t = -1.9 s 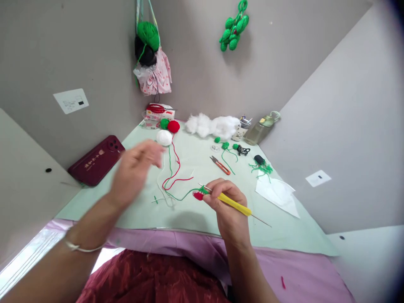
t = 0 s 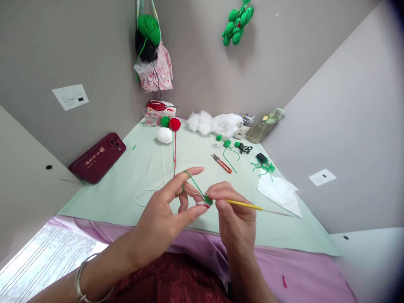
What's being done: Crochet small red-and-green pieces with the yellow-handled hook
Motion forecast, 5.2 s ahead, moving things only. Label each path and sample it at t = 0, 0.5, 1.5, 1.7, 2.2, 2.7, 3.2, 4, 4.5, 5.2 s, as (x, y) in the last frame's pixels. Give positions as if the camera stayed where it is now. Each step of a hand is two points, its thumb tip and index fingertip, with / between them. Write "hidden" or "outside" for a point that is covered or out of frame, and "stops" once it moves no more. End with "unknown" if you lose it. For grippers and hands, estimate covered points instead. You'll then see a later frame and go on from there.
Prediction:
yellow-handled crochet hook: (240, 204) (227, 197) (232, 230) (237, 223) (229, 231) (218, 238) (231, 199) (232, 190) (223, 234) (223, 218)
small red-and-green crochet piece: (206, 201) (199, 199) (193, 196) (193, 195) (191, 193) (191, 196) stops
left hand: (210, 204)/(206, 171) (202, 199)/(196, 169) (194, 191)/(191, 174) (191, 192)/(191, 180) (189, 192)/(188, 178) (194, 193)/(190, 175) (196, 191)/(195, 172) (194, 191)/(196, 175) (195, 192)/(193, 172) (194, 186)/(197, 175)
right hand: (217, 200)/(212, 200) (210, 191)/(204, 193) (209, 210)/(198, 203) (211, 209)/(199, 204) (207, 210)/(195, 204) (201, 208)/(191, 200) (211, 193)/(200, 195) (219, 188)/(207, 189) (201, 208)/(191, 200) (207, 197)/(198, 192)

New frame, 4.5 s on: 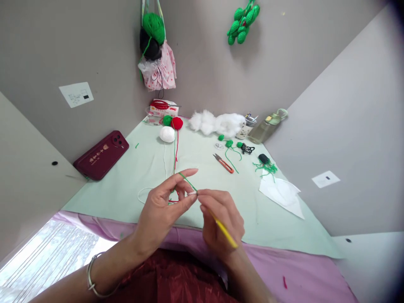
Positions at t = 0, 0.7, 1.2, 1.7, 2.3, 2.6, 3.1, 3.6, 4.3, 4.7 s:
yellow-handled crochet hook: (226, 233) (226, 218) (275, 227) (240, 191) (252, 211) (249, 213) (229, 229) (214, 227) (240, 194) (231, 218)
small red-and-green crochet piece: (194, 194) (196, 196) (220, 231) (197, 200) (195, 196) (194, 195) (198, 200) (195, 191) stops
left hand: (198, 191)/(196, 171) (197, 185)/(200, 174) (213, 227)/(231, 202) (200, 194)/(200, 174) (197, 194)/(199, 178) (194, 194)/(199, 181) (199, 190)/(200, 173) (199, 187)/(199, 172) stops
right hand: (204, 207)/(194, 199) (210, 196)/(201, 191) (245, 223)/(234, 227) (230, 189)/(218, 194) (225, 202)/(213, 201) (221, 203)/(210, 201) (209, 205)/(200, 198) (206, 198)/(197, 192) (223, 191)/(210, 190) (208, 199)/(199, 193)

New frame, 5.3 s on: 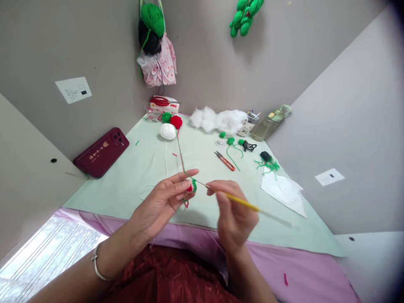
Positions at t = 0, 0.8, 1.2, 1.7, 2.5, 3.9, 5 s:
yellow-handled crochet hook: (241, 202) (229, 223) (236, 193) (238, 193) (241, 207) (209, 230) (235, 185)
right hand: (215, 190)/(206, 186) (205, 202)/(195, 195) (217, 187)/(206, 188) (218, 186)/(208, 186) (214, 195)/(204, 189) (200, 202)/(190, 197) (219, 184)/(209, 186)

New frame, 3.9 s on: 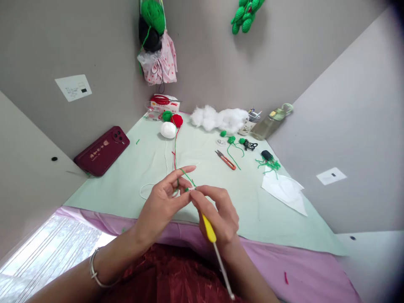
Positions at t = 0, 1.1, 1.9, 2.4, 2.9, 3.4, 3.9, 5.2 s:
yellow-handled crochet hook: (210, 229) (236, 184) (234, 194) (237, 191) (242, 193) (243, 198) (239, 198) (242, 193)
left hand: (197, 187)/(196, 169) (196, 186)/(199, 171) (198, 186)/(199, 170) (194, 183)/(196, 171) (194, 187)/(195, 168) (195, 183)/(197, 169) (195, 179)/(197, 169) (195, 185)/(193, 187)
right hand: (201, 201)/(191, 195) (220, 183)/(210, 185) (215, 187)/(205, 188) (216, 186)/(207, 186) (221, 189)/(208, 190) (216, 190)/(205, 188) (213, 188)/(205, 185) (221, 187)/(211, 189)

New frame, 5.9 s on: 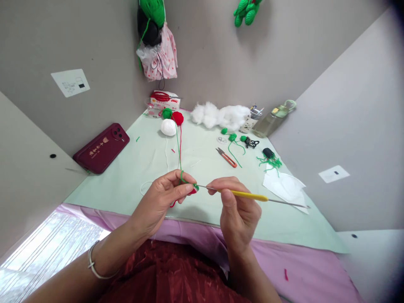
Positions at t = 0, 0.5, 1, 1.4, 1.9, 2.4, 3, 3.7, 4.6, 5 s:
yellow-handled crochet hook: (247, 195) (244, 199) (236, 197) (240, 183) (212, 229) (214, 222) (227, 197) (104, 130) (228, 196) (233, 181)
small red-and-green crochet piece: (194, 189) (195, 190) (199, 191) (199, 189) (196, 188) (196, 185) (191, 198) (76, 152) (191, 188) (190, 190)
left hand: (196, 183)/(193, 184) (198, 185)/(195, 187) (201, 186)/(193, 157) (201, 185)/(198, 161) (202, 184)/(197, 165) (202, 183)/(201, 166) (196, 186)/(188, 193) (86, 144)/(82, 149) (190, 185)/(193, 172) (191, 186)/(191, 172)
right hand: (224, 188)/(212, 189) (220, 190)/(209, 191) (210, 191)/(205, 190) (223, 183)/(216, 185) (202, 198)/(192, 192) (204, 193)/(193, 189) (203, 202)/(189, 165) (273, 190)/(268, 188) (204, 185)/(195, 182) (216, 180)/(204, 187)

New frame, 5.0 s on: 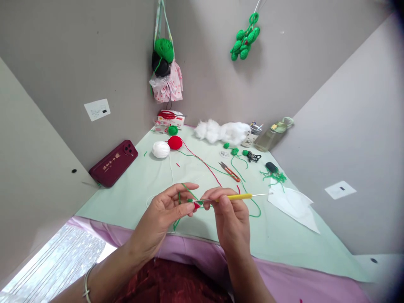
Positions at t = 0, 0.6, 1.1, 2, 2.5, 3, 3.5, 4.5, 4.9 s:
yellow-handled crochet hook: (236, 197) (236, 245) (228, 235) (234, 212) (247, 207) (240, 199) (223, 247) (239, 216) (233, 211)
small red-and-green crochet piece: (196, 205) (193, 198) (196, 206) (197, 206) (192, 199) (196, 202) (192, 196) (186, 200) (195, 205)
left hand: (197, 201)/(197, 187) (196, 199)/(194, 187) (199, 201)/(200, 185) (196, 202)/(196, 179) (196, 195)/(198, 181) (198, 197)/(198, 184) (191, 198)/(194, 192) (192, 197)/(191, 180) (199, 202)/(199, 182)
right hand: (220, 195)/(209, 201) (207, 220)/(198, 212) (207, 212)/(198, 205) (212, 203)/(202, 204) (220, 200)/(211, 200) (224, 197)/(212, 199) (200, 216)/(191, 209) (213, 206)/(203, 205) (209, 203)/(200, 205)

